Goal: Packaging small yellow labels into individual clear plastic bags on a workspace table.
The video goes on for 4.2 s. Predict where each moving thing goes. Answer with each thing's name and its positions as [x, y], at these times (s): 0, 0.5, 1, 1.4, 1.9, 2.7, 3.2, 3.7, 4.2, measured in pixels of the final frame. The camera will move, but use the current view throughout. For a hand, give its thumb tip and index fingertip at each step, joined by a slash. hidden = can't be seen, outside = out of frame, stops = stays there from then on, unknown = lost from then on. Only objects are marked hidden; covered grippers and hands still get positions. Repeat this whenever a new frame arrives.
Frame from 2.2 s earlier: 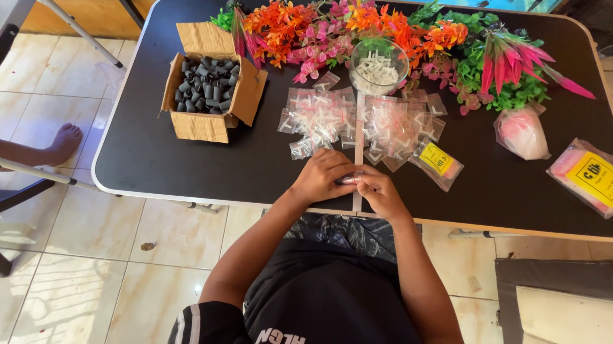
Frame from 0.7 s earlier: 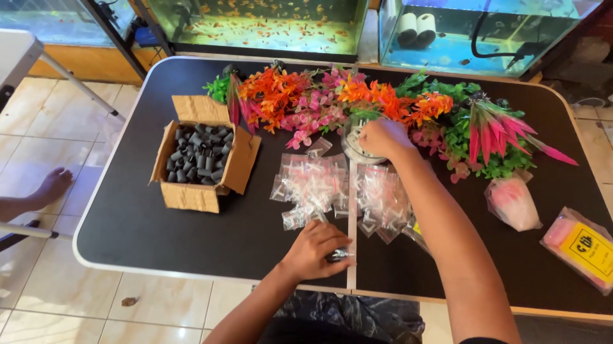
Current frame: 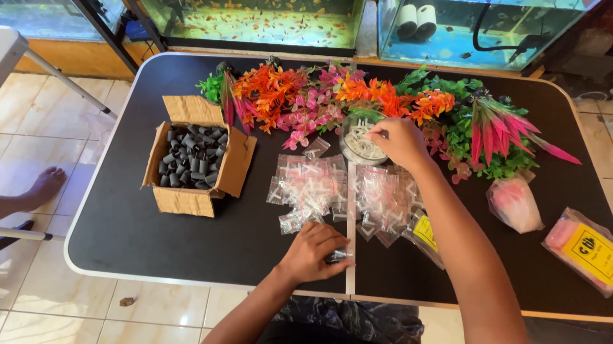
small clear zip bag: [336, 255] [335, 249] [341, 257] [338, 257] [343, 253] [347, 257] [345, 262] stops
white plastic T-connector: [367, 136] [361, 233] [348, 257] [344, 258] [347, 250] hidden hidden hidden hidden
left hand: [355, 262]/[347, 244] [351, 258]/[343, 237] [353, 266]/[347, 247] [352, 267]/[346, 246] [352, 272]/[351, 244] [349, 261]/[351, 255] [346, 258]/[347, 256] [345, 258]/[345, 262] [348, 261]/[347, 264]
right hand: [368, 135]/[367, 136] [366, 232]/[365, 231] [352, 251]/[355, 251] [345, 264]/[345, 257] [348, 259]/[349, 258] [353, 257]/[354, 255] [350, 262]/[352, 261] stops

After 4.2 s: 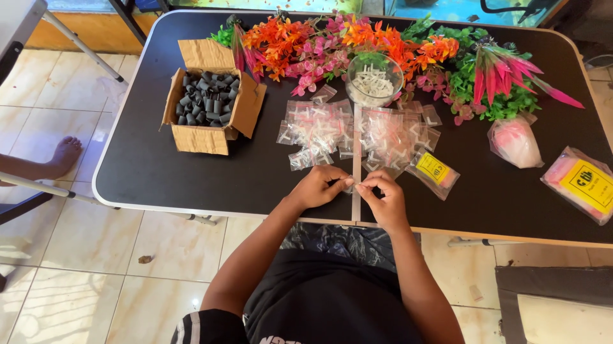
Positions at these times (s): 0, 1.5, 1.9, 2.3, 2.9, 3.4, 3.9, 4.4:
small clear zip bag: hidden hidden hidden hidden hidden hidden [463, 196] [352, 187]
left hand: [353, 181]/[353, 186] [354, 181]/[351, 173] [354, 180]/[350, 173] [355, 184]/[351, 174] [354, 183]/[350, 175] [354, 183]/[350, 175] [353, 183]/[350, 176] [351, 185]/[355, 170]
right hand: [356, 186]/[359, 187] [430, 184]/[426, 185] [437, 183]/[427, 178] [419, 185]/[423, 175] [427, 181]/[427, 182] [428, 186]/[433, 185] [462, 195]/[464, 198] [355, 182]/[354, 180]

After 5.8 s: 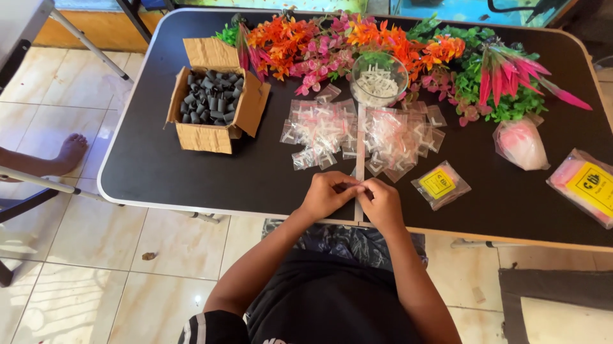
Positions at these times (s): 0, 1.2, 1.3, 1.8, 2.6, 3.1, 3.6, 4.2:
small clear zip bag: [362, 189] [347, 182] [347, 181] [347, 185] [354, 185] stops
left hand: [363, 188]/[360, 181] [352, 184]/[345, 156] [353, 184]/[345, 157] [351, 184]/[348, 157] [354, 188]/[352, 164] [355, 183]/[358, 178] [350, 182]/[354, 175] [353, 186]/[355, 183]

